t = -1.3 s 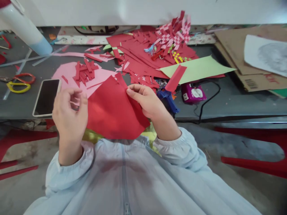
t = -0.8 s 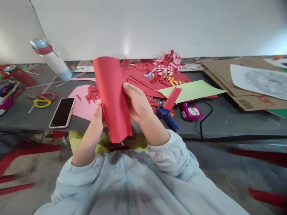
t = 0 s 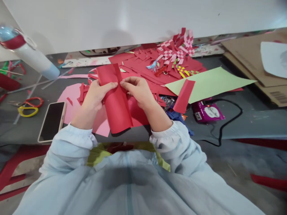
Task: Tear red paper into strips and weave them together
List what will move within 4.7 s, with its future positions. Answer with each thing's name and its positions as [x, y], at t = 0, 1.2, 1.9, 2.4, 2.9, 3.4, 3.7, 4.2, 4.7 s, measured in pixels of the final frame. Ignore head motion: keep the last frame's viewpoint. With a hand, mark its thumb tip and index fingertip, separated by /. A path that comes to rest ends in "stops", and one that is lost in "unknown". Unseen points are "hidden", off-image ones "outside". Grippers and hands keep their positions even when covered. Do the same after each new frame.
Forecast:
right hand: [120, 83]/[121, 85] [118, 82]/[123, 89] [118, 84]/[122, 90] [116, 88]/[122, 91] [118, 86]/[122, 90] [116, 89]/[121, 92] [117, 88]/[121, 91] [118, 85]/[121, 90] [116, 88]/[121, 91]

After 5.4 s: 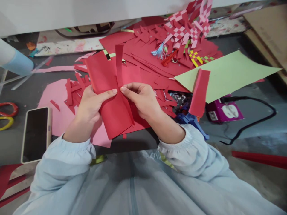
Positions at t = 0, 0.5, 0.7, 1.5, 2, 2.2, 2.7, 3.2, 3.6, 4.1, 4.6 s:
large red paper sheet: [114, 97] [114, 94] [114, 92] [113, 90] [113, 88] [112, 87] [113, 84] [112, 82] [110, 79] stops

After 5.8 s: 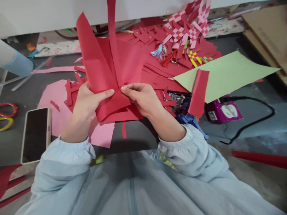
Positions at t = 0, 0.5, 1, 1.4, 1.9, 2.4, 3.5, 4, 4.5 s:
large red paper sheet: [111, 74] [110, 70] [112, 69] [111, 68] [110, 65] [108, 64] [101, 71] [45, 45] [46, 47]
long torn red paper strip: hidden hidden hidden hidden [112, 45] [119, 39] [126, 71] [121, 82] [105, 102]
left hand: [116, 89]/[108, 81] [118, 90]/[109, 80] [116, 89]/[108, 80] [115, 88]/[107, 79] [113, 86]/[104, 78] [111, 84]/[101, 77] [107, 88]/[97, 76] [51, 61]/[43, 61] [36, 61]/[38, 61]
right hand: [119, 89]/[122, 91] [122, 87]/[124, 89] [119, 89]/[123, 90] [119, 89]/[122, 91] [120, 88]/[122, 91] [117, 91]/[121, 93] [123, 83]/[127, 85] [119, 87]/[123, 87] [109, 115]/[110, 115]

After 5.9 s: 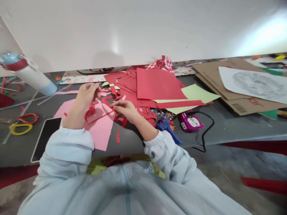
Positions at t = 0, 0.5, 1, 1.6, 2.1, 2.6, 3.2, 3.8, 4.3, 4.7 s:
long torn red paper strip: [109, 106] [108, 104] [105, 112] [118, 109] [118, 111] [119, 108] [124, 102] [123, 100] [117, 100] [112, 109]
left hand: [100, 86]/[100, 92] [105, 91]/[109, 100] [107, 97]/[108, 100] [116, 108]/[116, 114] [118, 109]/[118, 114] [123, 107]/[120, 114] [123, 110]/[122, 114] [118, 106]/[117, 108] [109, 102]/[107, 106] [82, 97]/[82, 98]
right hand: [114, 109]/[110, 107] [112, 109]/[113, 111] [109, 122]/[109, 122] [117, 102]/[121, 101] [117, 102]/[120, 101] [118, 101]/[122, 100] [130, 93]/[133, 94] [132, 93]/[134, 93] [126, 98]/[129, 96] [121, 106]/[122, 103]

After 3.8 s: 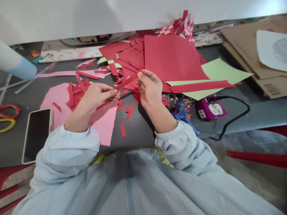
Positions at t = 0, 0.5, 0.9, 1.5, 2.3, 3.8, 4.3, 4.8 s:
long torn red paper strip: [126, 83] [118, 83] [112, 96] [110, 102] [110, 102] [113, 86] [114, 105] [121, 113]
folded red paper strip: hidden hidden hidden hidden hidden [97, 93] [112, 103] [117, 106]
left hand: [120, 92]/[119, 95] [107, 87]/[105, 92] [69, 81]/[70, 81] [78, 92]/[88, 86] [85, 89]/[89, 87] [97, 91]/[98, 92] [113, 101]/[115, 105] [117, 107]/[116, 112]
right hand: [138, 73]/[141, 73] [131, 80]/[135, 77] [124, 91]/[126, 87] [122, 96]/[122, 93] [121, 97]/[121, 94] [124, 87]/[129, 84] [115, 93]/[116, 93] [115, 99]/[111, 97]

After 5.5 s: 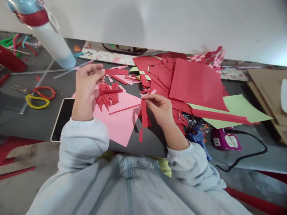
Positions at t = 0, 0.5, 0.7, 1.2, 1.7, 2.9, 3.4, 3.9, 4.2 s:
long torn red paper strip: [144, 113] [124, 107] [126, 105] [128, 108] [130, 105] [135, 102] [138, 103] [152, 87] [163, 80]
folded red paper strip: [124, 80] [109, 57] [111, 58] [128, 86] [127, 89] [131, 92] [133, 94] [136, 89] [136, 87]
left hand: [106, 70]/[102, 67] [98, 68]/[97, 66] [101, 69]/[100, 70] [117, 84]/[116, 83] [122, 90]/[122, 88] [128, 92]/[129, 90] [132, 96]/[131, 98] [130, 90]/[129, 91] [130, 88]/[129, 88]
right hand: [145, 102]/[143, 99] [128, 97]/[126, 95] [130, 96]/[129, 93] [132, 99]/[129, 96] [133, 96]/[134, 93] [137, 95]/[138, 92] [140, 95]/[138, 93] [156, 80]/[155, 81] [168, 76]/[165, 75]

